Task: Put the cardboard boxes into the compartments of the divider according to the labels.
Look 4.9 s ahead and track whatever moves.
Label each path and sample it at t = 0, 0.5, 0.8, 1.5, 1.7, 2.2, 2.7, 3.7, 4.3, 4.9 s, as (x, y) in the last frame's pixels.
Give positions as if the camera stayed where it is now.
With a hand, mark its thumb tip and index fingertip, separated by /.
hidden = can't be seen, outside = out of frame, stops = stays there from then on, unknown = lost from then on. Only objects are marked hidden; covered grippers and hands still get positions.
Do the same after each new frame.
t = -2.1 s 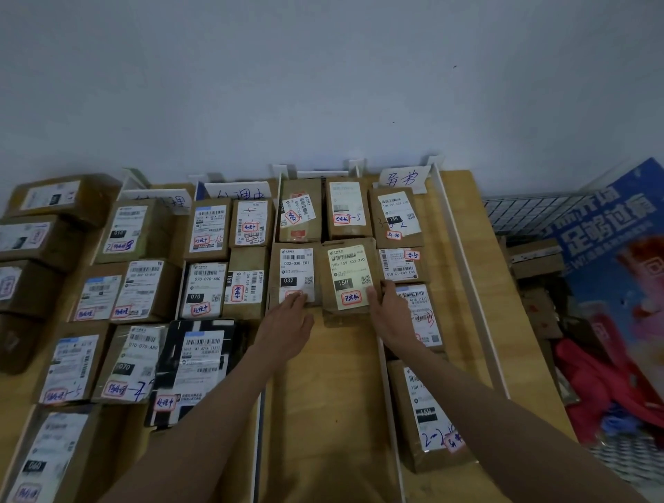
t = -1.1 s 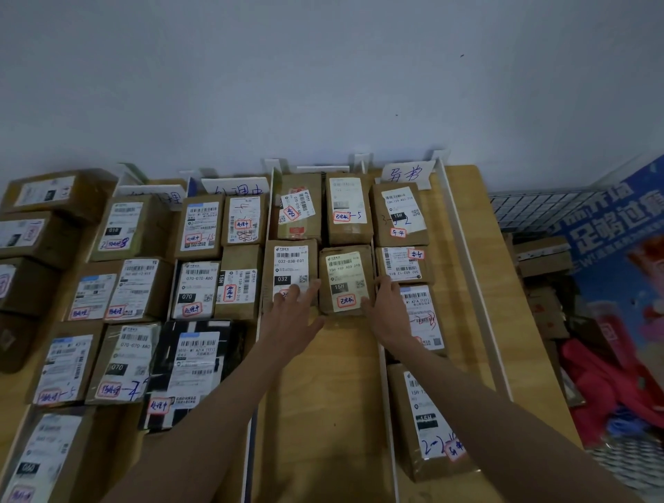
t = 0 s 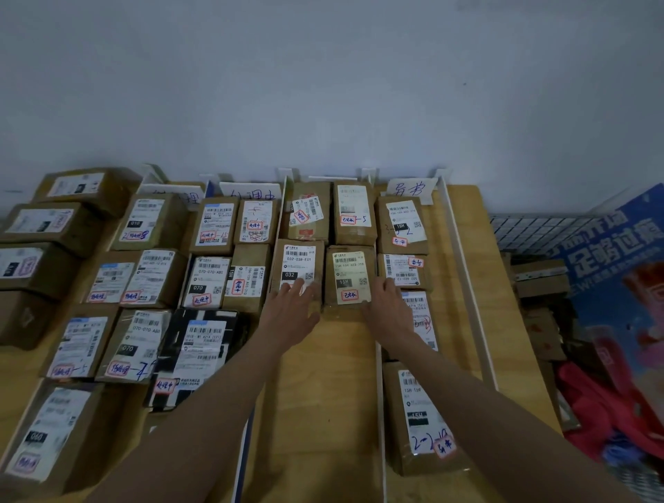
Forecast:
cardboard box with yellow-cornered label: (21, 317) (21, 317) (21, 317) (21, 317) (21, 317) (21, 317) (28, 316) (16, 365) (17, 357) (6, 321)
left hand: (319, 309)/(315, 278) (206, 313)/(197, 286) outside outside outside outside outside outside outside outside
right hand: (366, 301)/(374, 285) (275, 299)/(282, 272) (105, 363)/(121, 326) outside outside outside outside outside/(6, 348) outside outside

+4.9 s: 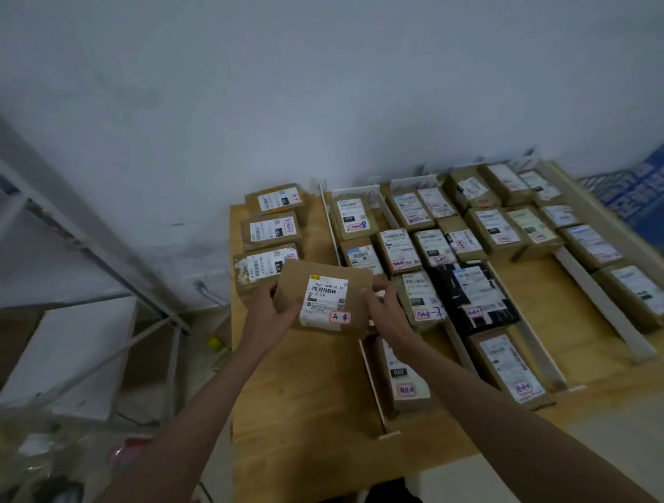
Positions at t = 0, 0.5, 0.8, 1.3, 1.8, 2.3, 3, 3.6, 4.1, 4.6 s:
cardboard box with yellow-cornered label: (324, 297) (403, 292) (448, 287) (551, 294) outside outside outside (658, 211) (639, 189) (598, 174)
left hand: (303, 301)/(284, 281) (383, 268)/(367, 240) (444, 295)/(431, 286) (552, 296)/(516, 278) outside/(648, 287) outside outside/(655, 218) (663, 211)/(634, 208) (642, 190)/(623, 188) (602, 171)/(579, 171)
right hand: (360, 290)/(370, 287) (440, 300)/(445, 309) (482, 300)/(481, 314) (629, 325)/(610, 324) outside outside (662, 261)/(659, 251) (663, 264)/(655, 251) (649, 227)/(651, 224) (626, 198)/(611, 188)

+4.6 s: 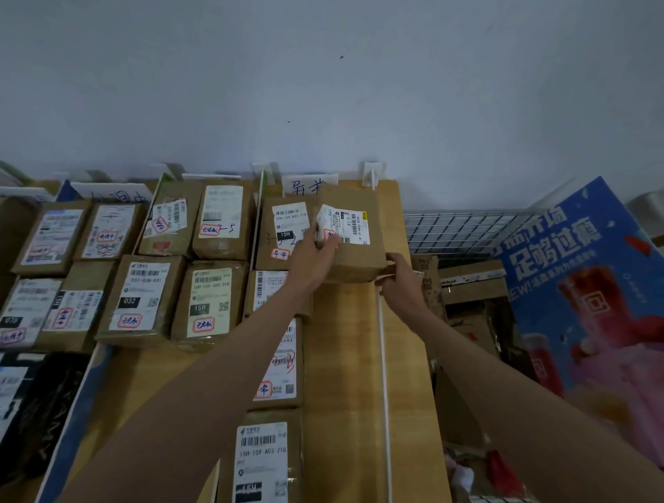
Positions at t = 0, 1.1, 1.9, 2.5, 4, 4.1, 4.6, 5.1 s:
left hand: (335, 233)/(322, 221) (340, 261)/(317, 233) (119, 323)/(105, 289) outside outside outside outside outside
right hand: (390, 282)/(383, 257) (371, 272)/(371, 259) (199, 298)/(209, 263) outside outside outside outside outside

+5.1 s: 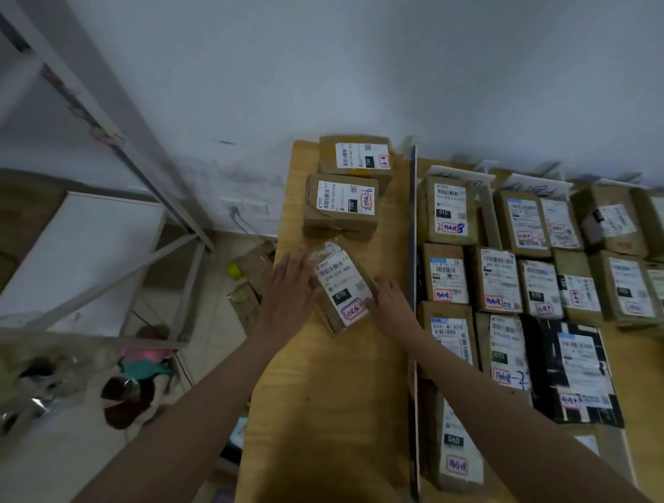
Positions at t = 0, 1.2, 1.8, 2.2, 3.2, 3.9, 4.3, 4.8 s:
taped cardboard box with 070 label: (340, 285) (422, 277) (640, 377) outside outside (636, 373) stops
left hand: (318, 287)/(312, 262) (412, 282)/(399, 283) (607, 374)/(576, 342) outside outside/(648, 375) outside/(633, 346) outside outside
right hand: (366, 297)/(374, 281) (452, 307)/(455, 297) outside outside outside outside/(655, 385) outside outside

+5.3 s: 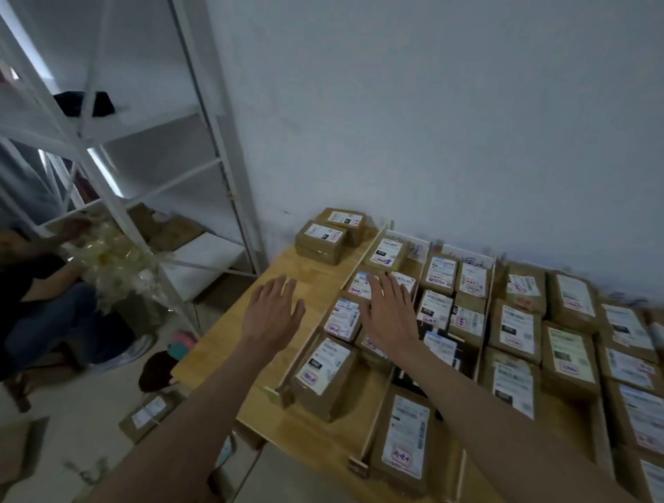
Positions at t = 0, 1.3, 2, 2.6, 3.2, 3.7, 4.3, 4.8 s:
cardboard box with 150 label marked 6: (322, 241) (322, 241) (321, 241) (316, 262) (316, 242) (350, 249) (399, 300) (506, 373)
left hand: (301, 297)/(293, 278) (287, 229)/(287, 218) (301, 240)/(302, 233) (301, 249)/(299, 263) (300, 234)/(298, 237) (333, 241)/(330, 243) (386, 288)/(377, 292) (496, 361)/(468, 351)
right hand: (366, 296)/(371, 277) (319, 236)/(330, 229) (318, 249)/(323, 243) (317, 263)/(330, 267) (317, 241)/(321, 251) (359, 261)/(371, 266) (430, 335)/(448, 327) (567, 438)/(582, 427)

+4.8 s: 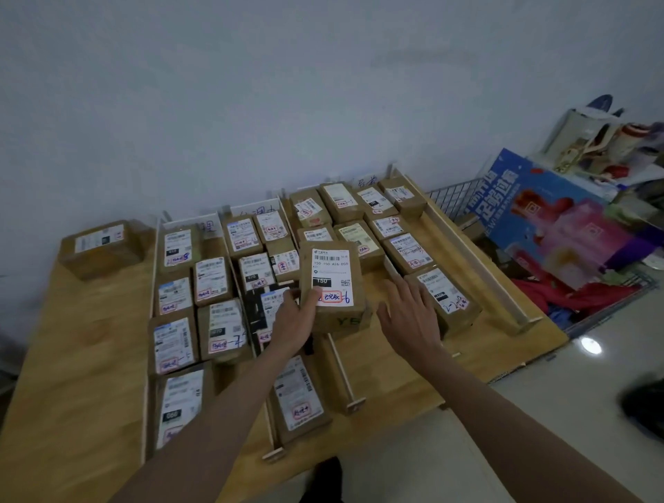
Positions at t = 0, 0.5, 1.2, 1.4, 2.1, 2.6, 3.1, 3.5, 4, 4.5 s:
cardboard box with 150 label marked 6: (332, 284) (390, 260) (384, 275) (381, 277) (380, 284) (380, 284) (380, 284) (380, 284) (380, 284) hidden
left hand: (320, 283)/(300, 289) (387, 259)/(372, 271) (384, 277)/(369, 285) (382, 279)/(364, 284) (371, 259)/(352, 255) (309, 264)/(277, 259) (176, 344)/(141, 335) (14, 411)/outside outside outside
right hand: (384, 299)/(387, 284) (427, 264)/(419, 261) (411, 276)/(409, 278) (407, 281)/(407, 280) (403, 248)/(400, 241) (349, 242)/(337, 228) (240, 303)/(229, 284) (109, 352)/(109, 318) (74, 300)/(83, 272) (56, 267)/(68, 247)

